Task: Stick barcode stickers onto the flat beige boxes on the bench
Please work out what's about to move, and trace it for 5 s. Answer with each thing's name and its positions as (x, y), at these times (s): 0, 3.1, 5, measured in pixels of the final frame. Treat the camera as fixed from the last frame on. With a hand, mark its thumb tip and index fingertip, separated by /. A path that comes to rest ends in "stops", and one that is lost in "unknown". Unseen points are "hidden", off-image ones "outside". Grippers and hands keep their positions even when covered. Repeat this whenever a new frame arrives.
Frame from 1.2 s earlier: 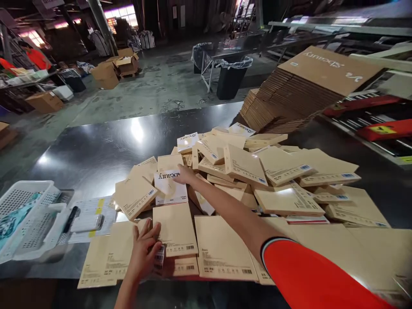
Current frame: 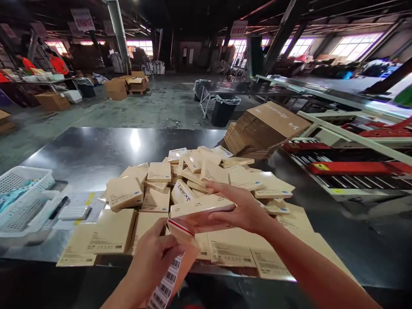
strip of barcode stickers: (166, 282) outside hidden
white-faced beauty box: (202, 209) outside (225, 161)
flat beige box with red-striped flap: (183, 249) outside hidden
left hand: (177, 243)/(179, 257) outside unknown
right hand: (211, 215)/(205, 185) outside (241, 275)/(203, 226)

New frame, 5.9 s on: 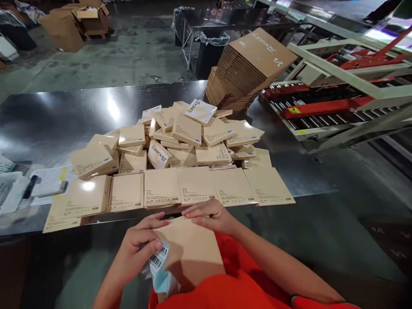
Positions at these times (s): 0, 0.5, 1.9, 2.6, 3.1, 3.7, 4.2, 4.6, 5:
strip of barcode stickers: (158, 259) (159, 267) (66, 298) (98, 210) (87, 208) (199, 220) (294, 225) (298, 230) (291, 227)
flat beige box with red-striped flap: (190, 251) (192, 261) (126, 193) (128, 194) (126, 195) (120, 195) stops
barcode sticker: hidden hidden hidden hidden hidden hidden (287, 218) (310, 198) (297, 203)
left hand: (162, 240)/(166, 246) (161, 242)/(163, 256) (51, 298)/(66, 294) (95, 201)/(95, 207) (86, 202)/(88, 207) (197, 220)/(196, 219) (290, 222)/(280, 229) (299, 223)/(296, 233) (292, 222)/(290, 228)
right hand: (193, 223)/(185, 219) (181, 242)/(177, 223) (126, 200)/(123, 178) (98, 192)/(95, 180) (119, 187)/(118, 178) (205, 221)/(203, 219) (309, 221)/(300, 223) (315, 198)/(309, 201) (301, 203)/(300, 207)

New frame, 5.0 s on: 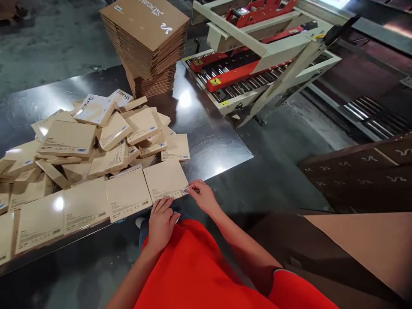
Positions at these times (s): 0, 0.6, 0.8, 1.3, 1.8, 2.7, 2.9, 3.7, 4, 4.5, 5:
strip of barcode stickers: (176, 218) (175, 218) (175, 218) (174, 216) (145, 221) (129, 228) (132, 233) (134, 230) (134, 230) (119, 230) (88, 243)
barcode sticker: hidden hidden hidden hidden hidden (128, 224) (130, 220) (146, 202) stops
left hand: (177, 213)/(176, 220) (176, 213)/(176, 219) (176, 212)/(175, 219) (175, 211)/(175, 220) (141, 222)/(144, 214) (128, 226)/(131, 235) (128, 226)/(129, 238) (133, 223)/(129, 237) (134, 223)/(131, 236) (114, 224)/(124, 221) (91, 242)/(97, 241)
right hand: (188, 189)/(189, 193) (187, 189)/(188, 193) (188, 189)/(188, 193) (189, 187)/(190, 184) (147, 220)/(146, 215) (131, 224)/(134, 226) (135, 217)/(138, 220) (150, 200)/(150, 205) (148, 201)/(151, 205) (137, 207)/(137, 203) (88, 243)/(92, 239)

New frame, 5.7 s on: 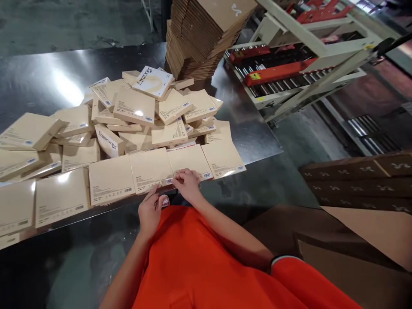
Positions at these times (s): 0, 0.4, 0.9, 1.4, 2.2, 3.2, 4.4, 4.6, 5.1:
strip of barcode stickers: (165, 201) (163, 201) (162, 202) (158, 203) (126, 210) (120, 211) (108, 211) (91, 217) (43, 232)
barcode sticker: hidden hidden hidden hidden (126, 208) (128, 190) stops
left hand: (163, 195)/(165, 201) (162, 195)/(164, 203) (161, 195)/(164, 203) (155, 197)/(160, 199) (125, 209)/(128, 217) (117, 203)/(117, 216) (101, 210)/(110, 206) (93, 217)/(93, 214) (43, 229)/(48, 232)
right hand: (174, 180)/(175, 183) (173, 180)/(173, 184) (171, 180)/(174, 183) (170, 180)/(168, 178) (127, 210)/(131, 213) (133, 187)/(134, 192) (109, 214)/(109, 212) (93, 215)/(93, 211) (39, 234)/(46, 232)

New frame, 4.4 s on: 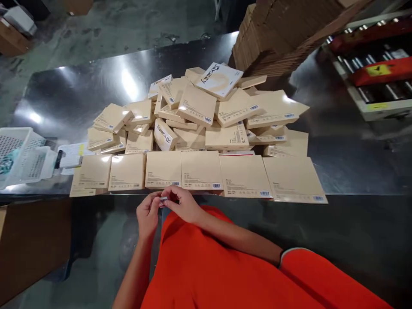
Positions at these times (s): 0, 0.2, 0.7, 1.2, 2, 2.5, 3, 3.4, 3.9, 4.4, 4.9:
strip of barcode stickers: (163, 201) (150, 201) (117, 199) (120, 200) (123, 199) (124, 199) (102, 196) (95, 195) (92, 193) stops
barcode sticker: hidden hidden (117, 197) (136, 184) stops
barcode sticker: hidden hidden hidden hidden hidden hidden hidden (96, 194) (93, 190) (105, 183) (105, 183)
left hand: (158, 198)/(163, 196) (151, 201)/(151, 198) (116, 196)/(118, 200) (119, 195)/(119, 202) (123, 193)/(126, 198) (124, 193)/(127, 197) (100, 192)/(107, 193) (97, 196)/(99, 198) (93, 193)/(95, 200) (91, 190)/(90, 198) (91, 190)/(89, 198)
right hand: (164, 204)/(164, 202) (153, 200)/(153, 197) (115, 200)/(119, 199) (140, 184)/(140, 187) (142, 184)/(141, 188) (142, 182)/(148, 183) (102, 197)/(104, 192) (90, 194)/(98, 193) (94, 189)/(93, 192) (108, 182)/(108, 185) (109, 182)/(109, 186)

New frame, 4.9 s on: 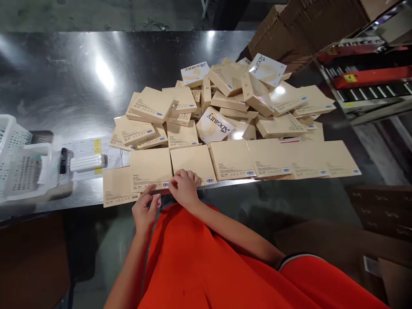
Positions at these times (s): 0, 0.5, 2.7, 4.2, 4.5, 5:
strip of barcode stickers: (158, 201) (158, 201) (140, 181) (165, 168) (176, 175) (269, 196)
flat beige box with red-striped flap: (192, 165) (192, 165) (195, 160) (187, 69) stops
flat beige box: (151, 170) (151, 170) (151, 165) (158, 107) stops
flat beige box: (232, 160) (232, 160) (228, 146) (205, 99) (195, 112) (195, 112)
barcode sticker: (250, 173) (250, 173) (261, 158) hidden hidden hidden
barcode sticker: (210, 180) (210, 180) (210, 171) hidden hidden hidden
left hand: (157, 195)/(155, 207) (157, 195)/(156, 206) (146, 162)/(138, 167) (157, 116)/(154, 120) (179, 148)/(173, 148) (281, 172)/(268, 178)
right hand: (172, 182)/(173, 187) (170, 182)/(172, 185) (218, 173)/(214, 159) (232, 139)/(227, 123) (260, 168)/(265, 147) (356, 165)/(376, 157)

